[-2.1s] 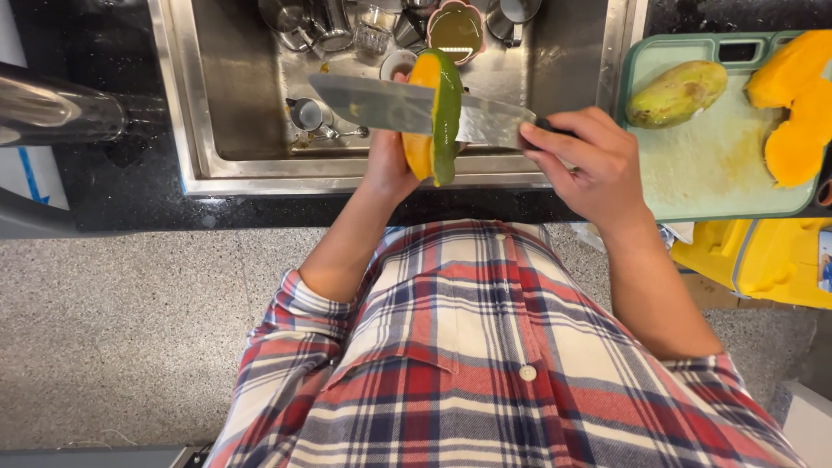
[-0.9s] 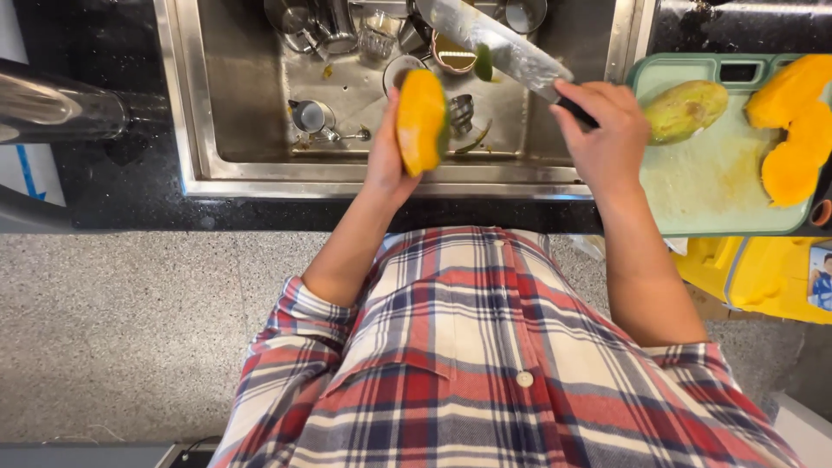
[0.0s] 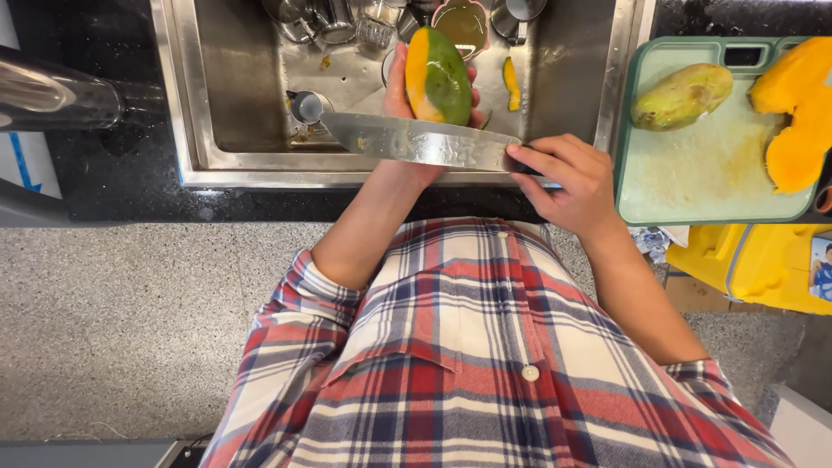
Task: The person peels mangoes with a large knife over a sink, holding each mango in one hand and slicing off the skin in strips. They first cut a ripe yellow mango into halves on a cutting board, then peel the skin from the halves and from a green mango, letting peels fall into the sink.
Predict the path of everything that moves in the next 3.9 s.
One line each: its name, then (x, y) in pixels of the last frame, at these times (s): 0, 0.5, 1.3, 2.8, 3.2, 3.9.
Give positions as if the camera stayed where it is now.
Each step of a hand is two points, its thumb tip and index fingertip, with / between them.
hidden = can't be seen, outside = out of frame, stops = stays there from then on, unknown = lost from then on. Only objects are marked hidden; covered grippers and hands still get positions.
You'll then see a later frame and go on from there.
large kitchen knife with black handle: (449, 146) (449, 147) (439, 156) (475, 121) (482, 116) (486, 135)
partly peeled green and orange mango: (437, 81) (438, 80) (442, 87) (448, 104) (445, 106) (445, 110)
left hand: (393, 45)/(452, 52) (391, 45)/(451, 51) (405, 45)/(463, 56) (409, 58)/(465, 64) (396, 92)/(441, 78) (475, 148)/(438, 57)
right hand: (514, 172)/(514, 148) (517, 169)/(517, 148) (521, 168)/(514, 149) (539, 155)/(542, 129) (541, 154)/(542, 126) (542, 170)/(543, 141)

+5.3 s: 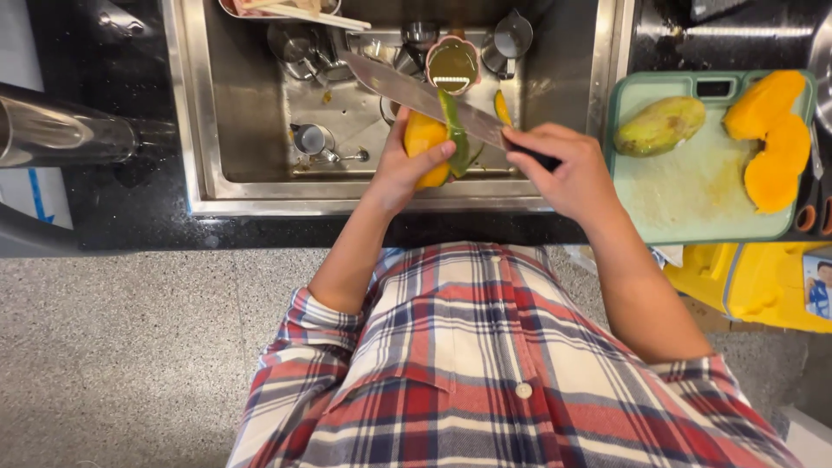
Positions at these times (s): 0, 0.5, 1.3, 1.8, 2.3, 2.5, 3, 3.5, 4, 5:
large kitchen knife with black handle: (455, 114) (460, 55) (417, 166) (412, 169) (444, 172) (439, 171) (437, 173) (456, 158) (425, 148) (460, 128)
partly peeled green and orange mango: (433, 144) (394, 128) (409, 109) (434, 109) (430, 109) (440, 112) (429, 118) (433, 130) (436, 129) (440, 129)
left hand: (450, 144)/(431, 102) (390, 116)/(408, 104) (368, 80)/(415, 78) (395, 77)/(439, 80) (399, 72)/(445, 74) (406, 76)/(449, 75) (399, 81)/(439, 82) (401, 96)/(439, 99) (402, 95)/(447, 89) (404, 121)/(440, 110)
right hand: (510, 154)/(506, 125) (509, 113)/(514, 84) (484, 186)/(481, 160) (488, 183)/(485, 161) (510, 183)/(508, 161) (515, 180)/(512, 156) (512, 184)/(508, 161) (521, 176)/(517, 151) (504, 178)/(500, 150) (520, 172)/(520, 142)

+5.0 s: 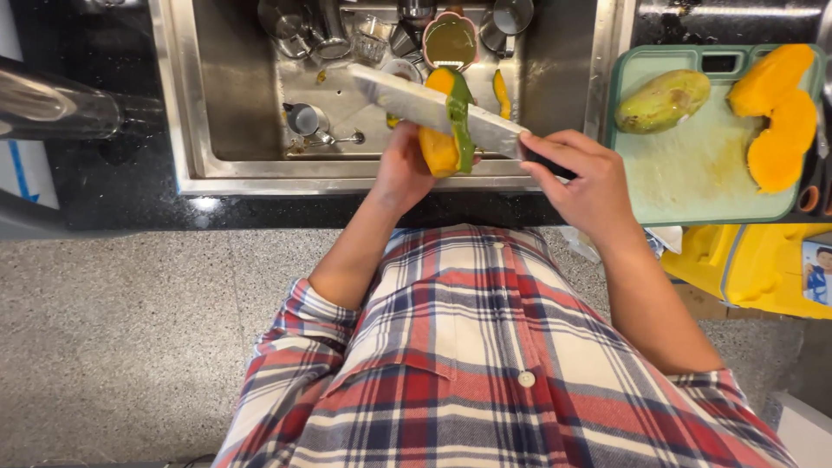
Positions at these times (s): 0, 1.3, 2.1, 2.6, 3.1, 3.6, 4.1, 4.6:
large kitchen knife with black handle: (465, 121) (471, 133) (452, 98) (462, 50) (488, 82) (418, 152) (427, 156) (416, 168)
partly peeled green and orange mango: (445, 122) (431, 122) (433, 136) (447, 132) (374, 100) (419, 90) (431, 95) (439, 102)
left hand: (408, 113)/(445, 103) (452, 147)/(438, 112) (456, 146)/(441, 100) (469, 149)/(458, 109) (356, 77)/(379, 76) (382, 60)/(432, 68) (391, 60)/(435, 73) (397, 65)/(437, 73)
right hand: (526, 166)/(526, 136) (524, 177)/(525, 147) (514, 152)/(511, 123) (509, 115)/(512, 86) (526, 147)/(530, 118) (485, 180)/(485, 152) (491, 182)/(491, 156) (491, 183)/(490, 159)

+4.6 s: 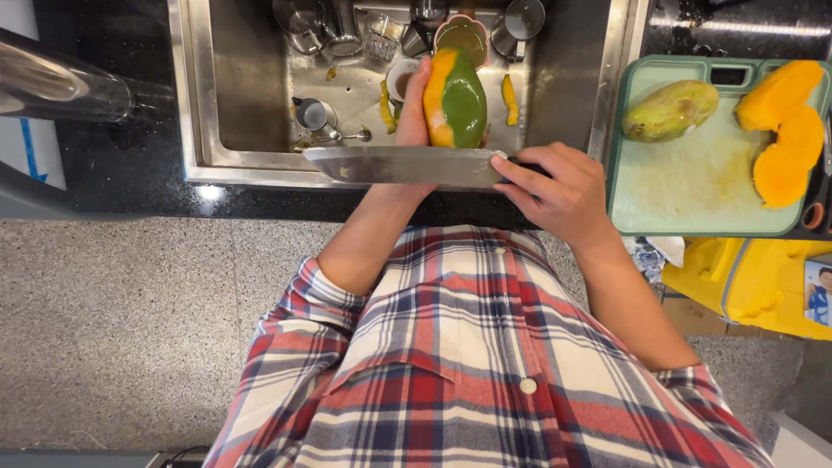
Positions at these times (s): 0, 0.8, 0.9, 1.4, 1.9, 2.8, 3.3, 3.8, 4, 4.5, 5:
large kitchen knife with black handle: (429, 165) (441, 167) (472, 162) (467, 153) (467, 136) (483, 129) (483, 123) (454, 72) (462, 87) (488, 55) (418, 123)
partly peeled green and orange mango: (455, 100) (451, 103) (434, 100) (455, 115) (449, 115) (441, 114) (448, 126) (440, 121) (432, 124) (371, 96) (385, 92)
left hand: (415, 61)/(454, 71) (421, 64)/(458, 70) (408, 59)/(448, 68) (426, 75)/(463, 83) (417, 80)/(455, 83) (469, 125)/(450, 89) (467, 144)/(455, 113) (462, 130)/(453, 92) (450, 122)/(442, 90) (389, 91)/(365, 72) (349, 76)/(386, 72)
right hand: (503, 184)/(504, 160) (516, 188)/(514, 163) (529, 186)/(530, 163) (536, 179)/(535, 154) (532, 174)/(536, 145) (539, 172)/(542, 142) (540, 170)/(540, 139) (513, 134)/(512, 103) (509, 138)/(510, 109) (517, 108)/(528, 82) (487, 165)/(487, 134)

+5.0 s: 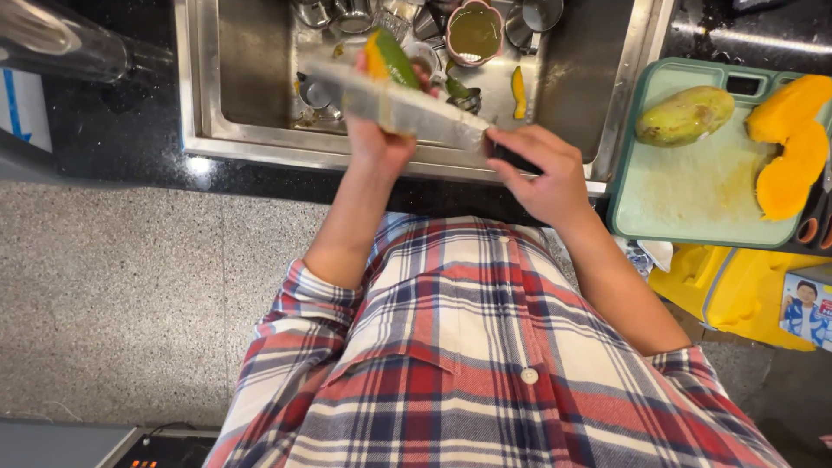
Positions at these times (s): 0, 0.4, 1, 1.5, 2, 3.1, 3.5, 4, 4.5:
large kitchen knife with black handle: (426, 114) (420, 146) (413, 143) (430, 159) (440, 164) (455, 150) (441, 151) (418, 161) (418, 150)
partly peeled green and orange mango: (393, 81) (413, 82) (399, 80) (403, 87) (391, 101) (404, 102) (411, 105) (399, 113) (416, 132)
left hand: (357, 61)/(394, 60) (379, 55)/(421, 57) (356, 59)/(404, 51) (364, 55)/(404, 31) (351, 68)/(395, 35) (365, 71)/(410, 41) (375, 61)/(427, 45) (372, 67)/(428, 58) (387, 82)/(439, 79)
right hand: (494, 162)/(497, 130) (486, 175)/(486, 149) (481, 177)/(484, 150) (497, 179)/(499, 156) (512, 170)/(506, 148) (520, 157)/(515, 134) (510, 168)/(508, 142) (493, 182)/(488, 153) (496, 179)/(493, 150)

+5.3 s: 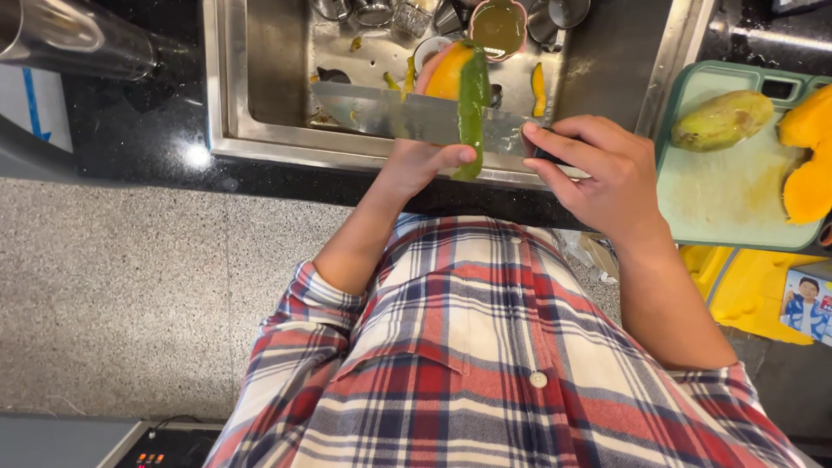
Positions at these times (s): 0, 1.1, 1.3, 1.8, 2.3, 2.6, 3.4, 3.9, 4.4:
large kitchen knife with black handle: (455, 124) (452, 117) (471, 113) (506, 59) (528, 67) (500, 81) (446, 154) stops
partly peeled green and orange mango: (456, 107) (458, 120) (450, 117) (448, 118) (385, 73) (385, 73) (439, 76) (440, 81) (450, 80)
left hand: (472, 156)/(446, 53) (483, 156)/(459, 72) (477, 149)/(453, 74) (471, 135)/(445, 76) (420, 69)/(371, 36) (341, 44)/(391, 43) (407, 26)/(452, 23) (410, 28)/(456, 27) (423, 29)/(469, 26)
right hand: (530, 161)/(532, 130) (527, 162)/(530, 129) (528, 161)/(535, 129) (539, 129)/(547, 97) (554, 128)/(566, 101) (535, 145)/(543, 116) (511, 178)/(518, 152) (512, 183)/(517, 158) (512, 185)/(519, 159)

